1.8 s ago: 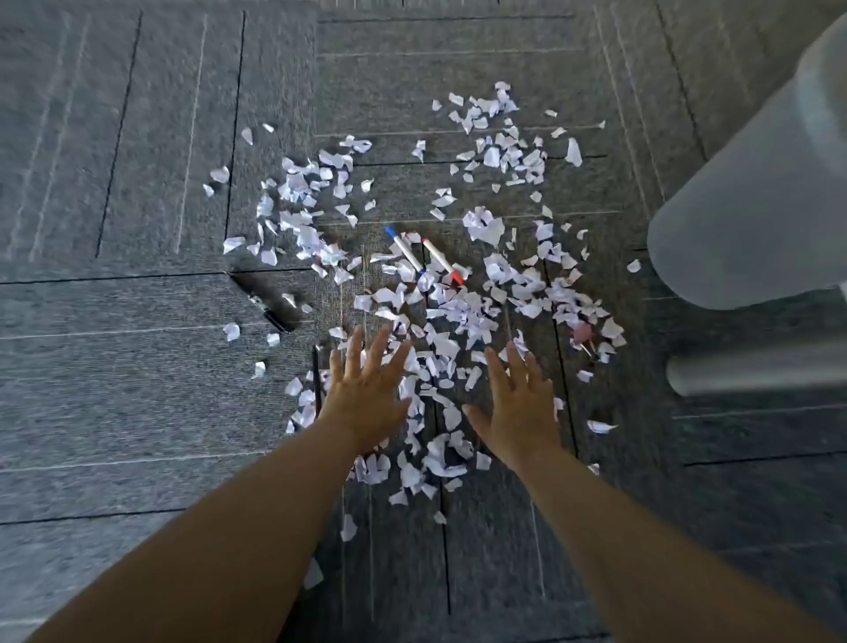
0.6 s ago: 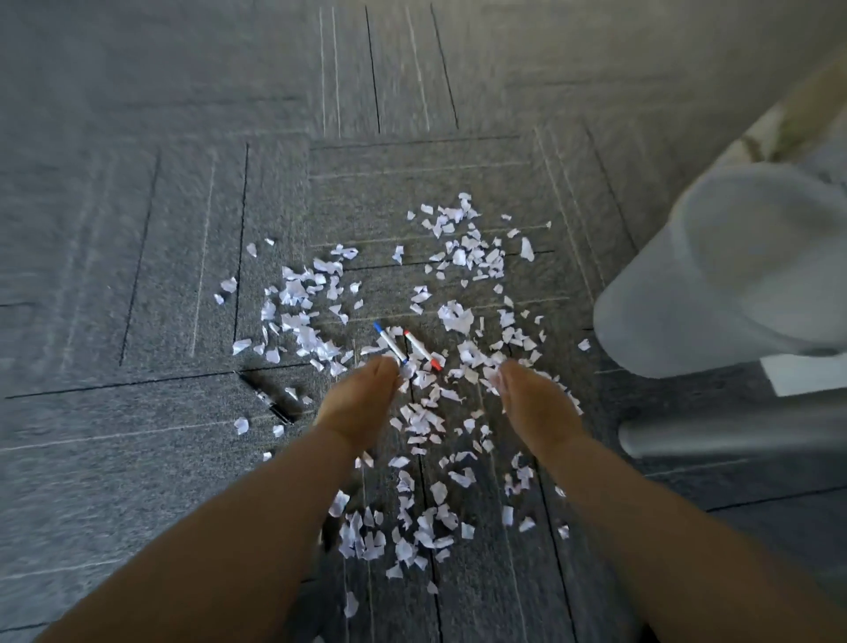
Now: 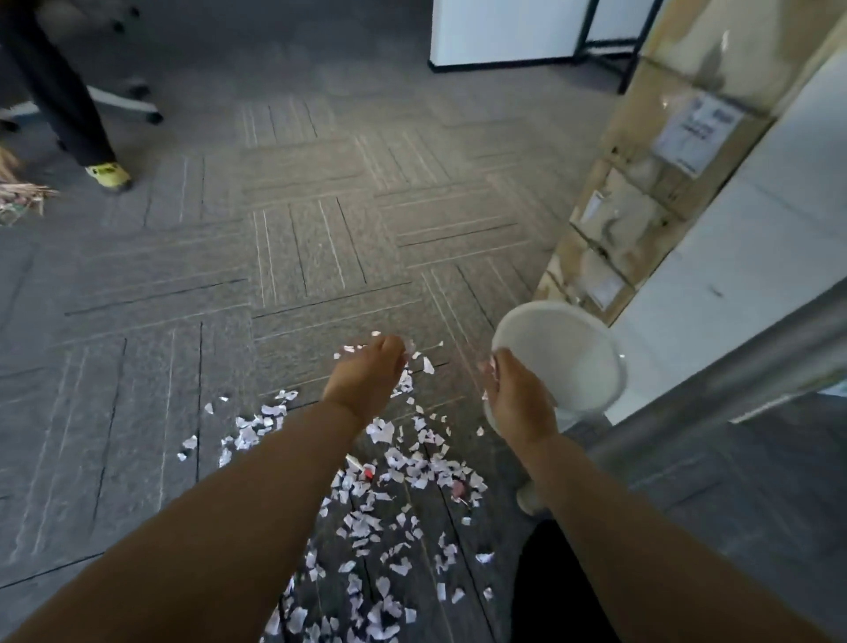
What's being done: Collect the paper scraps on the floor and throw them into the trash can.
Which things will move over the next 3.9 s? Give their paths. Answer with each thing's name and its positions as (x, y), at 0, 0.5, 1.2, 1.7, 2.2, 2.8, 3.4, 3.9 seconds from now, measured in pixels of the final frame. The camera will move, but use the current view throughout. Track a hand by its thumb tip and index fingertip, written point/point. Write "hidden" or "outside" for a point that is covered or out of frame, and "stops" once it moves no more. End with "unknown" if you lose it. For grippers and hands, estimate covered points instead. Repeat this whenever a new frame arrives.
handful of white paper scraps: (492, 371) (532, 359) (524, 374) stops
handful of white paper scraps: hidden hidden hidden (412, 459) (412, 459) (402, 434) (430, 419) (543, 343)
left hand: (404, 348)/(393, 347) (496, 319)/(486, 326) (503, 345)/(507, 311) (379, 459)/(378, 427) (402, 460)/(397, 422) (398, 446)/(393, 430) (392, 421)/(390, 420) (481, 343)/(470, 345)
right hand: (485, 367)/(493, 375) (550, 342)/(573, 320) (551, 362)/(564, 337) (445, 462)/(452, 437) (403, 483)/(429, 451) (401, 443)/(407, 415) (425, 424)/(436, 428) (525, 343)/(546, 345)

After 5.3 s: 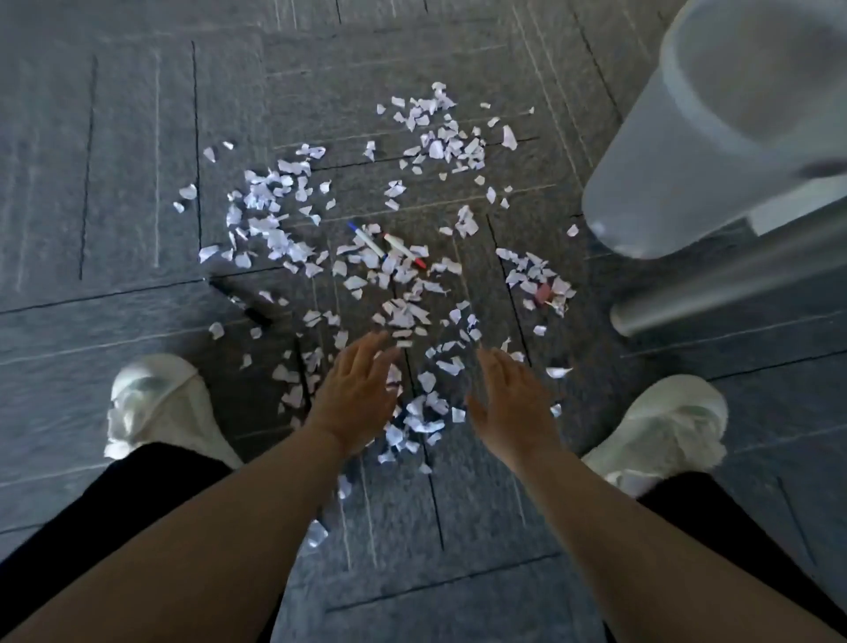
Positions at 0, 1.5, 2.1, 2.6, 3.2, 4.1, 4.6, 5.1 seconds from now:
handful of white paper scraps: (423, 404) (412, 328) (439, 305) (800, 7) outside hidden hidden hidden
left hand: (394, 393)/(392, 355) (408, 337)/(400, 296) (403, 315)/(395, 323) (656, 35)/(622, 56) outside (483, 249)/(471, 220) (478, 268)/(469, 232) (465, 245)/(466, 206)
right hand: (468, 391)/(483, 343) (409, 344)/(435, 282) (457, 326)/(455, 316) (786, 9)/(791, 34) outside (561, 278)/(581, 253) (500, 261)/(527, 232) (506, 236)/(526, 206)

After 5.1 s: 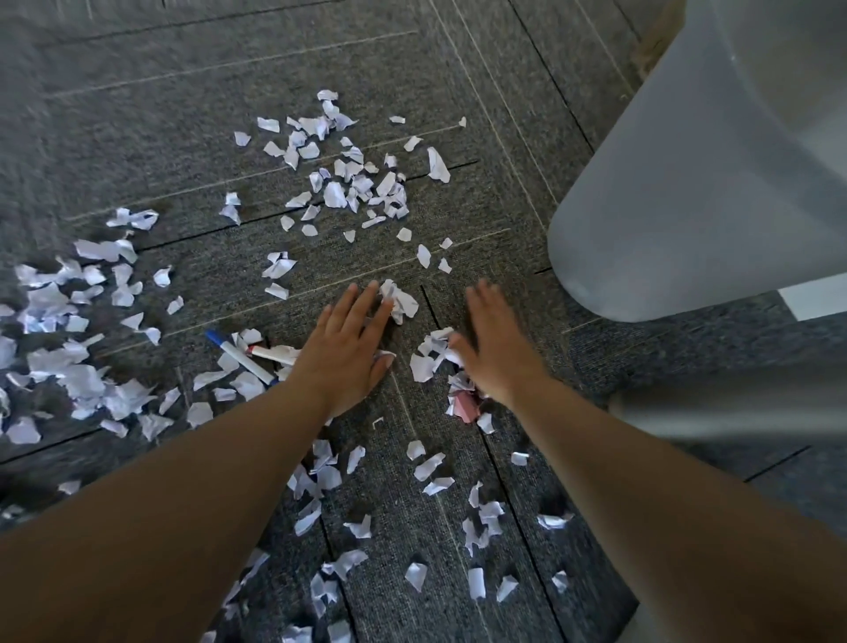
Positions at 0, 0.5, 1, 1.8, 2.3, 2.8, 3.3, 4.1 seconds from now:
pink binder clip: (466, 407) (466, 407) (466, 407) (455, 418) (433, 386) stops
handful of white paper scraps: hidden hidden hidden hidden hidden (440, 455) (428, 481) (382, 489)
left hand: (394, 350)/(386, 291) (351, 397)/(348, 351) (435, 423)/(440, 370) (417, 420)/(409, 362) (417, 432)/(403, 346) (384, 477)/(375, 394) (342, 628)/(347, 491) (364, 497)/(352, 494)
right hand: (451, 329)/(472, 278) (497, 360)/(517, 330) (484, 432)/(501, 392) (454, 425)/(465, 399) (444, 403)/(459, 350) (441, 478)/(467, 411) (436, 571)/(468, 458) (389, 496)/(402, 469)

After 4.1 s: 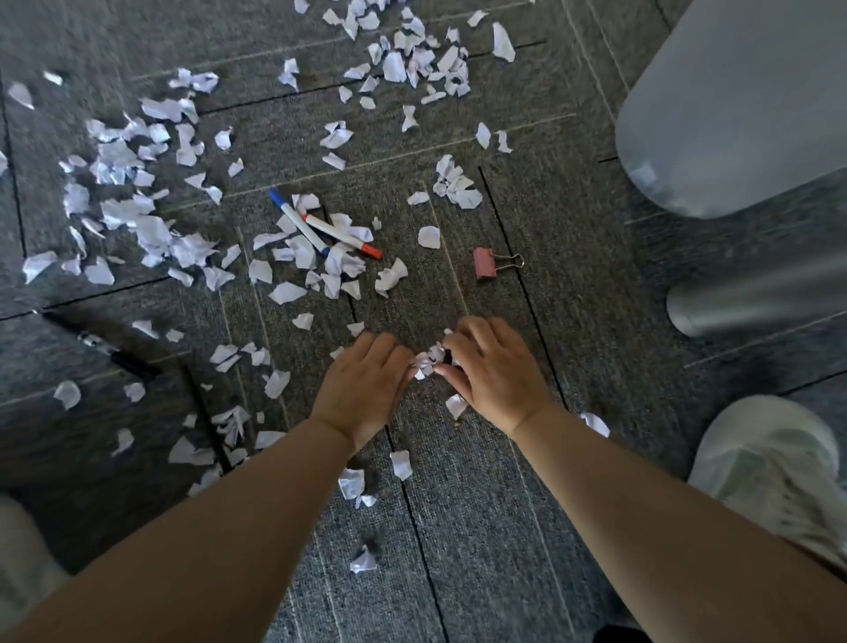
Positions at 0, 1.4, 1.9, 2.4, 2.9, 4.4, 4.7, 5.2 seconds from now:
translucent white trash can: (744, 106) (744, 106) (763, 50) (787, 38) (786, 2) (633, 369) stops
handful of white paper scraps: (430, 361) outside hidden hidden hidden hidden hidden hidden
left hand: (416, 356)/(401, 362) outside outside outside outside (373, 529)/(352, 465) outside/(248, 625) (298, 625)/(287, 628)
right hand: (438, 364)/(450, 342) outside outside outside (817, 117)/outside (460, 519)/(474, 459) (376, 594)/(384, 524) (410, 580)/(411, 515)

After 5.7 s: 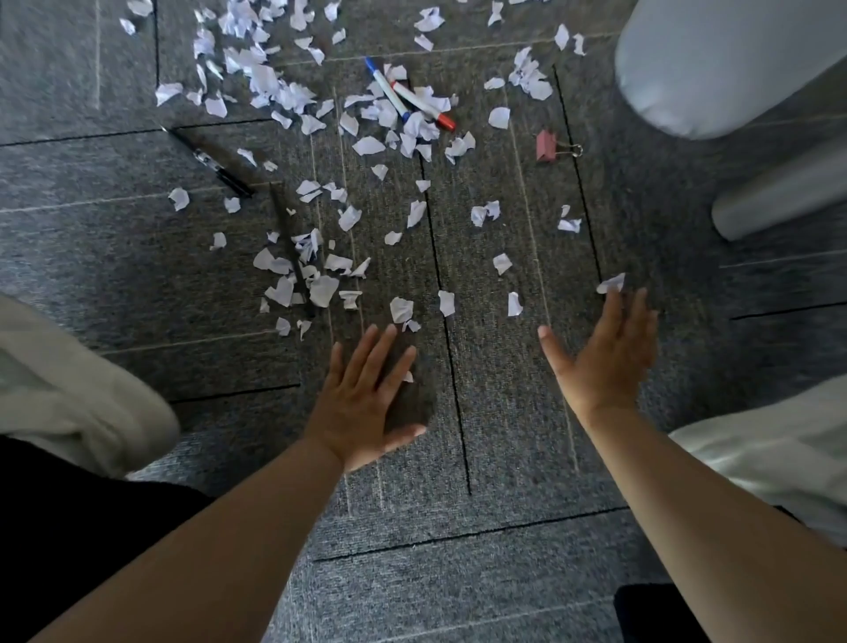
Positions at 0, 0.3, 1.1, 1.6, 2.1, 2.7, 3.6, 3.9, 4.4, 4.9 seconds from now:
handful of white paper scraps: hidden hidden hidden (458, 223) (424, 219) (405, 201) hidden hidden hidden hidden
left hand: (425, 421)/(409, 344) (452, 303)/(448, 248) (421, 244)/(400, 186) (425, 267)/(391, 215) (409, 216)/(379, 162) (409, 189)/(394, 195) unknown
right hand: (541, 324)/(614, 286) (511, 327)/(561, 269) (537, 238)/(595, 214) (509, 290)/(565, 251) (423, 229)/(452, 161) (504, 214)/(516, 220) unknown

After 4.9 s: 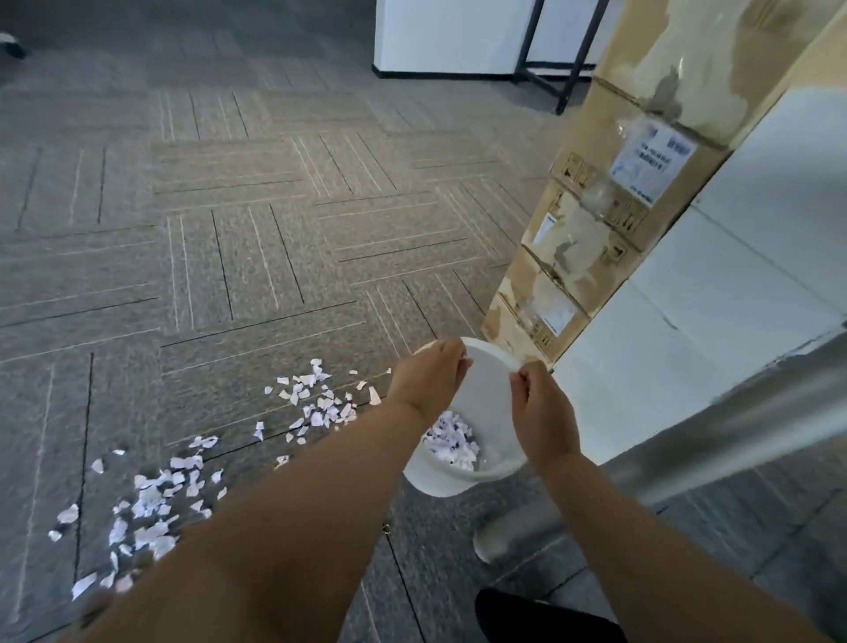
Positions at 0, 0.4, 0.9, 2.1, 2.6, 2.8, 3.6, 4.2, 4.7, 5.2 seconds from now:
white marker with blue cap: (258, 525) (258, 525) (258, 525) (258, 525) (253, 508) stops
slim all-black pen: hidden hidden hidden (210, 617) (217, 607) (217, 611) (205, 626) (173, 635) (173, 635) hidden
handful of white paper scraps: (461, 365) (453, 417) hidden hidden hidden hidden hidden hidden hidden hidden
handful of white paper scraps: hidden hidden hidden outside outside outside (227, 636) outside (276, 617) (461, 421)
left hand: (465, 350)/(453, 351) (454, 386)/(458, 352) (311, 496)/(314, 459) outside/(207, 628) outside/(190, 636) outside/(187, 641) outside outside (210, 638)/outside (383, 416)/(373, 426)
right hand: (512, 373)/(517, 379) (494, 382)/(501, 365) (378, 481)/(380, 455) outside/(275, 599) (243, 602)/(243, 549) (248, 603)/(248, 570) outside/(239, 575) outside/(224, 637) (272, 608)/(282, 601) (445, 407)/(455, 408)

